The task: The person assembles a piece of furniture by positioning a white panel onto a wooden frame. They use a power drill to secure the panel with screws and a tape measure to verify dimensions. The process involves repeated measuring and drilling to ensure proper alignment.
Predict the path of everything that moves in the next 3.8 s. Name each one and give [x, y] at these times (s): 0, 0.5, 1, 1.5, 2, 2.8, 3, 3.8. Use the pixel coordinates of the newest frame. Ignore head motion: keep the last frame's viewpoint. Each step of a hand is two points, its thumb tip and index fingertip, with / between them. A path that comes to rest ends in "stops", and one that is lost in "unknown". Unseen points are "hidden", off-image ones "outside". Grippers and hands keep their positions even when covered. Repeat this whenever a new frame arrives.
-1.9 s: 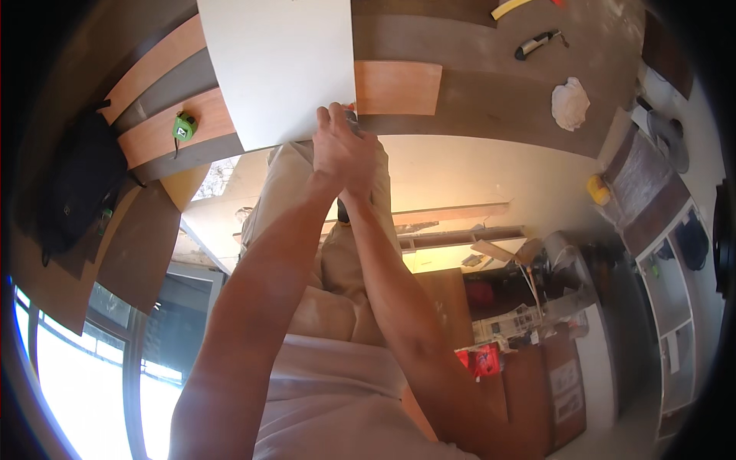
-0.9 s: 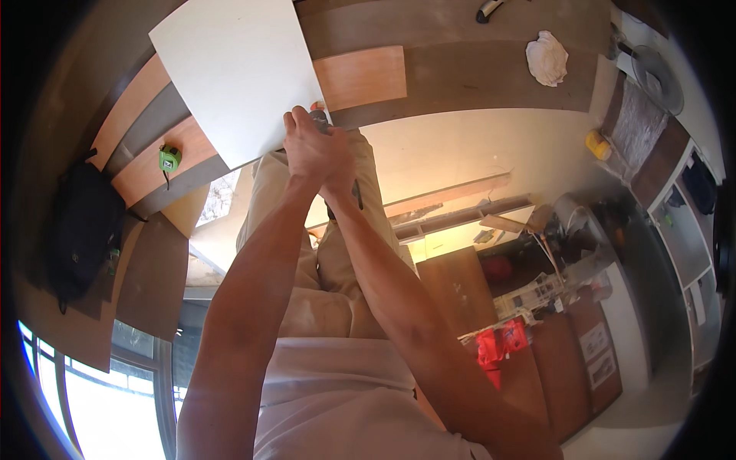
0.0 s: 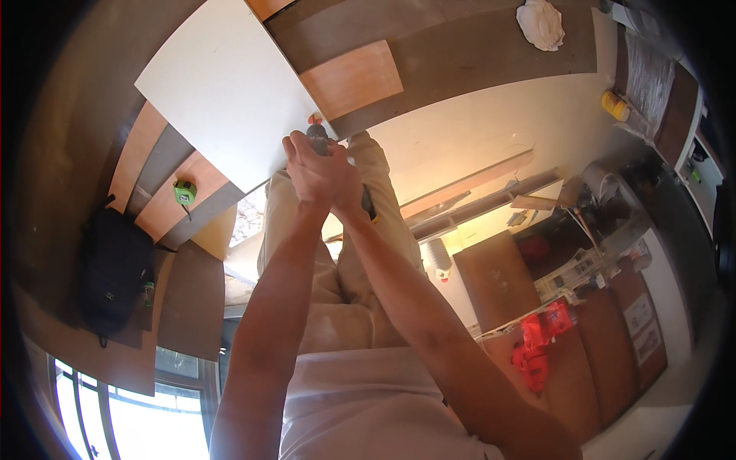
left hand: [329, 147]/[311, 145] [328, 145]/[305, 149] [327, 145]/[304, 147] [326, 145]/[304, 145] [329, 144]/[304, 146] [321, 152]/[297, 155] [319, 152]/[295, 154] [322, 148]/[294, 145]

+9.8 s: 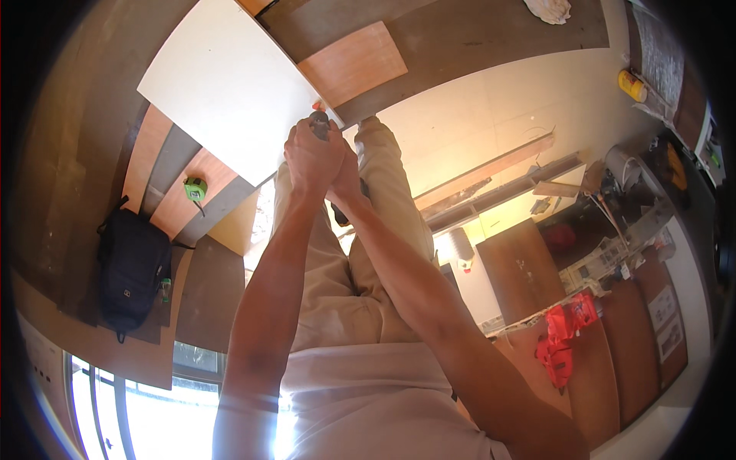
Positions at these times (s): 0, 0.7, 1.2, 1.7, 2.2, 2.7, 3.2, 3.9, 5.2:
black and yellow cordless drill: [321, 138] [326, 135] [324, 136] [328, 135] [330, 136] [330, 135] [326, 136] [319, 136] [325, 154]
left hand: [330, 131]/[315, 123] [336, 122]/[321, 120] [333, 124]/[320, 122] [336, 122]/[321, 119] [337, 122]/[322, 119] [338, 122]/[322, 119] [333, 126]/[319, 121] [329, 126]/[313, 124] [302, 129]/[299, 130]

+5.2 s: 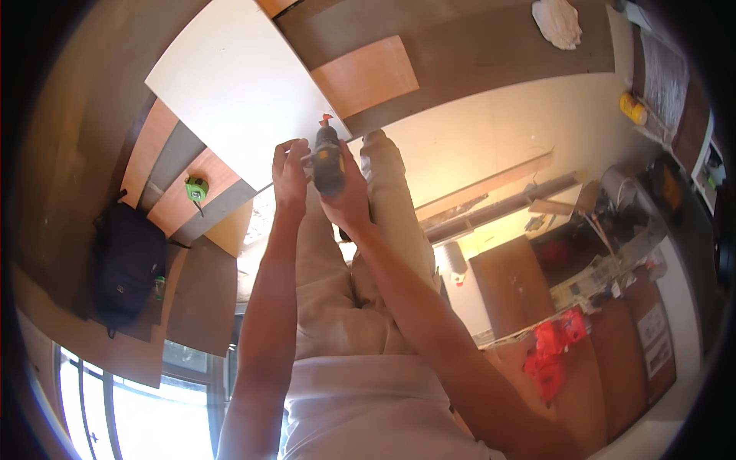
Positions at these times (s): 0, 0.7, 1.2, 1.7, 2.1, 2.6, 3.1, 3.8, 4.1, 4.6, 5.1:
black and yellow cordless drill: [329, 168] [366, 174] [365, 173] [364, 171] [358, 167] [347, 162] [337, 163] [333, 155] [328, 159] [327, 163] [343, 172]
left hand: [308, 142]/[304, 142] [336, 135]/[336, 128] [337, 133]/[338, 128] [336, 131]/[340, 125] [330, 128]/[340, 125] [333, 122]/[341, 119] [327, 119]/[334, 120] [325, 115]/[332, 115] [323, 118]/[330, 121] [323, 120]/[330, 122] [325, 127]/[333, 127]
right hand: [319, 182]/[344, 138] [348, 194]/[355, 179] [348, 192]/[354, 177] [345, 192]/[352, 177] [340, 187]/[352, 166] [322, 179]/[347, 141] [317, 179]/[336, 146] [313, 165]/[342, 133] [309, 172]/[340, 139] [307, 174]/[339, 144] [316, 185]/[330, 168]

